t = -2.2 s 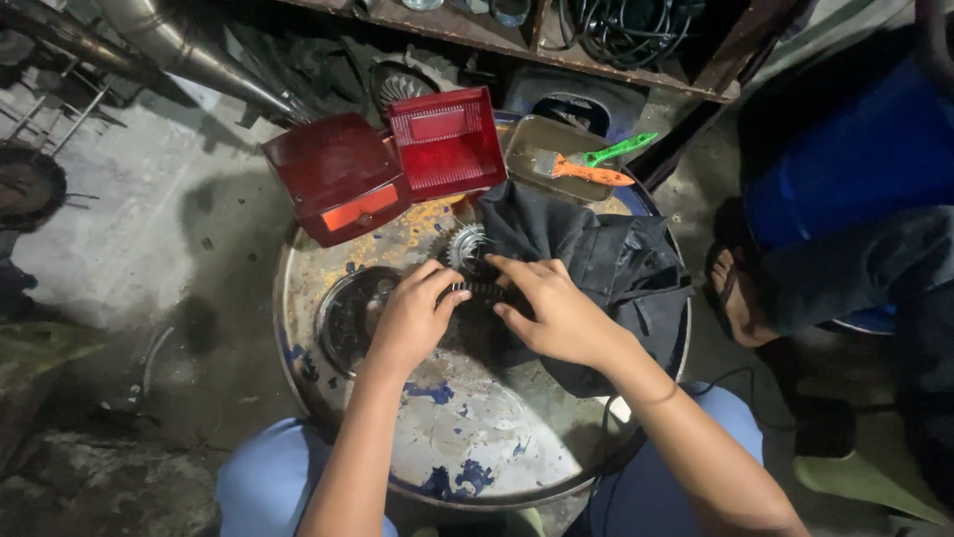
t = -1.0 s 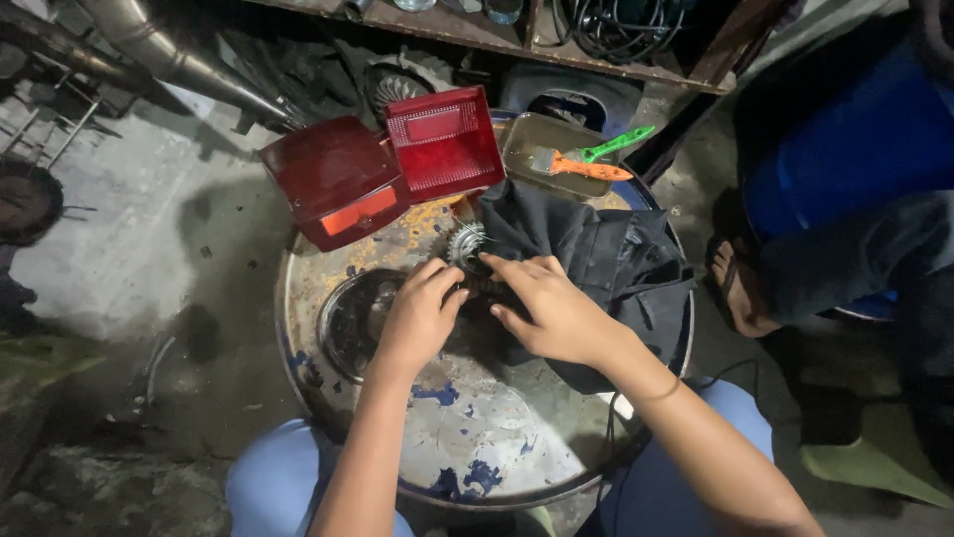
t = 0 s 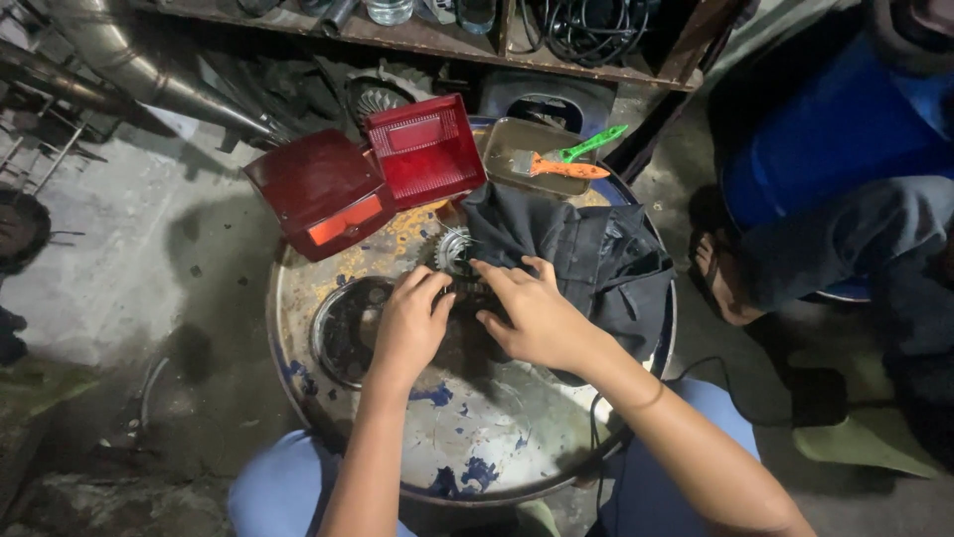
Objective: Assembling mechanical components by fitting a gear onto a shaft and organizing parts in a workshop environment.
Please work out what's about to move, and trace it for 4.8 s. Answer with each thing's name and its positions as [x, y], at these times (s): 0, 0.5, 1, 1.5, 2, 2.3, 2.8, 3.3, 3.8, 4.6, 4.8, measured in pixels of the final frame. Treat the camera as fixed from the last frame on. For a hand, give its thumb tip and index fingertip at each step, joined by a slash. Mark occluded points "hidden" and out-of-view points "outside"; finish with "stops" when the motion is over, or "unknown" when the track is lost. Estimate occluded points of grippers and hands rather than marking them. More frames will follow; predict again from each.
dark toothed gear: [467, 300] [464, 302] [464, 301] [462, 298] [452, 298] [459, 305] [454, 303] stops
left hand: [451, 296]/[452, 287] [449, 298]/[451, 287] [451, 298]/[453, 285] [449, 297]/[451, 286] [434, 310]/[447, 300] [445, 302]/[453, 293] [442, 302]/[449, 291] [431, 312]/[446, 293] [434, 308]/[445, 294] stops
right hand: [483, 318]/[475, 267] [481, 324]/[474, 273] [478, 325]/[473, 273] [480, 314]/[476, 266] [456, 292]/[474, 273] [468, 316]/[476, 277] [460, 312]/[470, 267] [462, 309]/[465, 272] [447, 329]/[461, 280] stops

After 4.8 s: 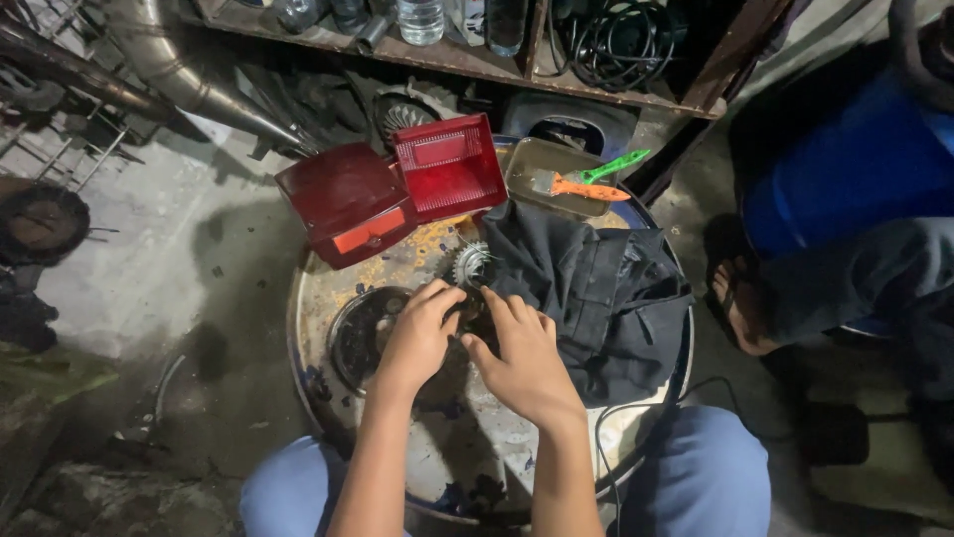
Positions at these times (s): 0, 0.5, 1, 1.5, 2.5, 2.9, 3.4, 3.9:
right hand: [467, 336]/[482, 292] [467, 335]/[482, 290] [470, 330]/[482, 287] [475, 315]/[480, 265] [470, 304]/[468, 277] [499, 317]/[484, 275] [502, 310]/[483, 265] [515, 311]/[490, 266]

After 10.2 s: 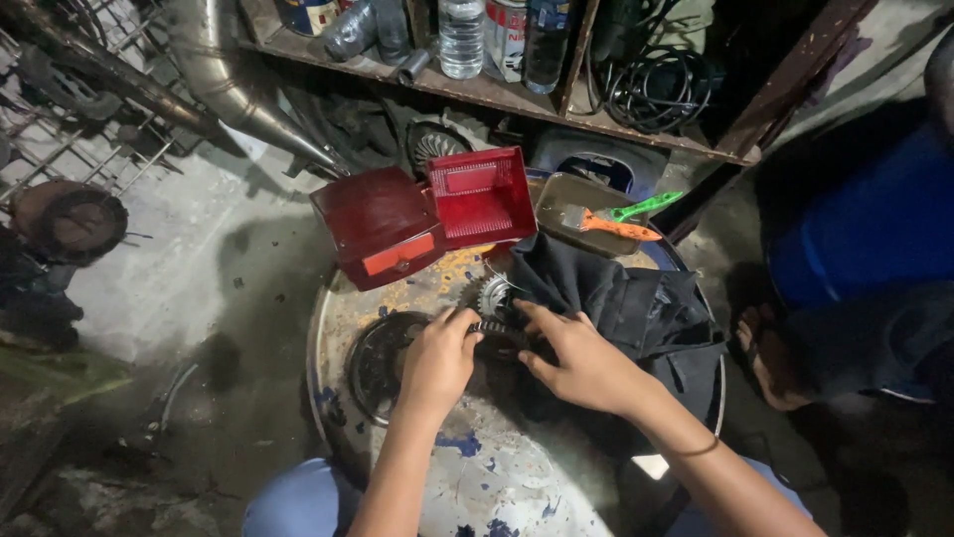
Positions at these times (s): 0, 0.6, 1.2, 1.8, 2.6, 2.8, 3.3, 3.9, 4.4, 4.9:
left hand: [475, 336]/[478, 327] [475, 339]/[478, 329] [483, 337]/[490, 321] [485, 342]/[493, 322] [486, 348]/[495, 330] stops

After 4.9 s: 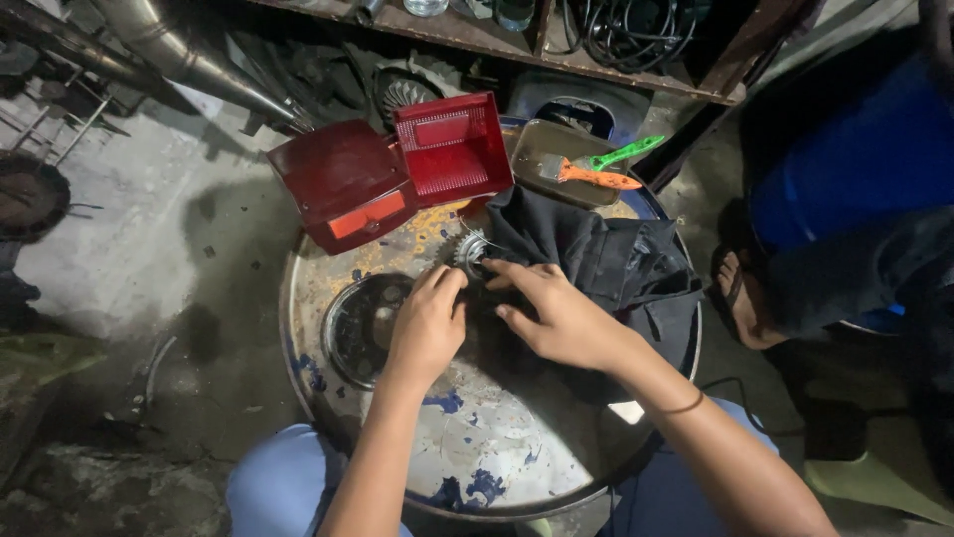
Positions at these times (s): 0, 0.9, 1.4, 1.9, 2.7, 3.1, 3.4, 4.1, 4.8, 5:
black cloth: [607, 272] [607, 272] [607, 272] [607, 272] [604, 267] [604, 271] [568, 304] [608, 271] stops
right hand: [502, 311]/[486, 261] [499, 320]/[489, 263] [505, 323]/[500, 258] [510, 325]/[499, 259] [532, 292]/[501, 245] [531, 304]/[500, 281] [588, 235]/[529, 207] [533, 311]/[516, 296] [520, 315]/[500, 301] [531, 314]/[515, 303]

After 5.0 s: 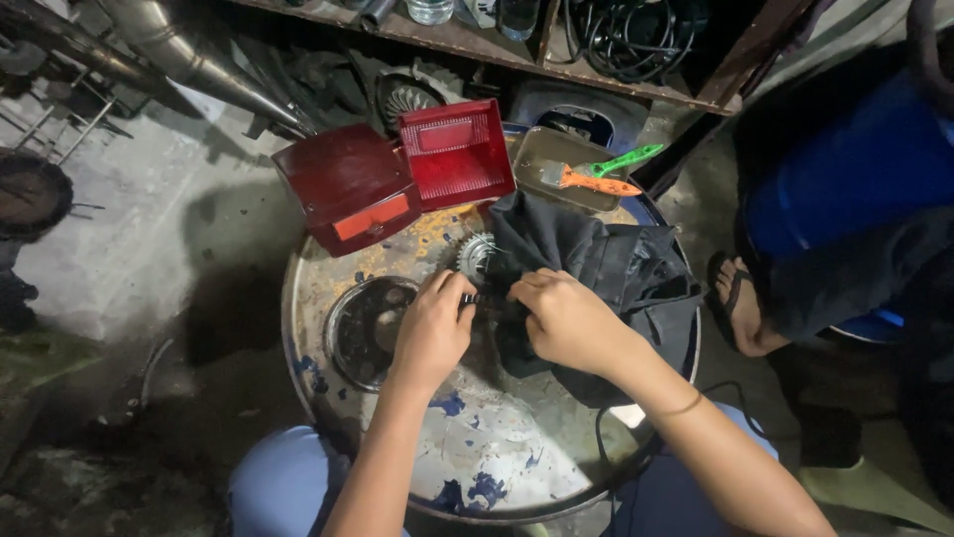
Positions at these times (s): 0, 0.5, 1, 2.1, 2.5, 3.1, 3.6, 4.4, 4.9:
right hand: [533, 316]/[518, 305] [524, 320]/[518, 311] [521, 319]/[507, 304] [512, 320]/[503, 297] [506, 323]/[506, 296] [537, 319]/[524, 302] [525, 321]/[506, 295] [526, 314]/[505, 297] [511, 313]/[509, 299]

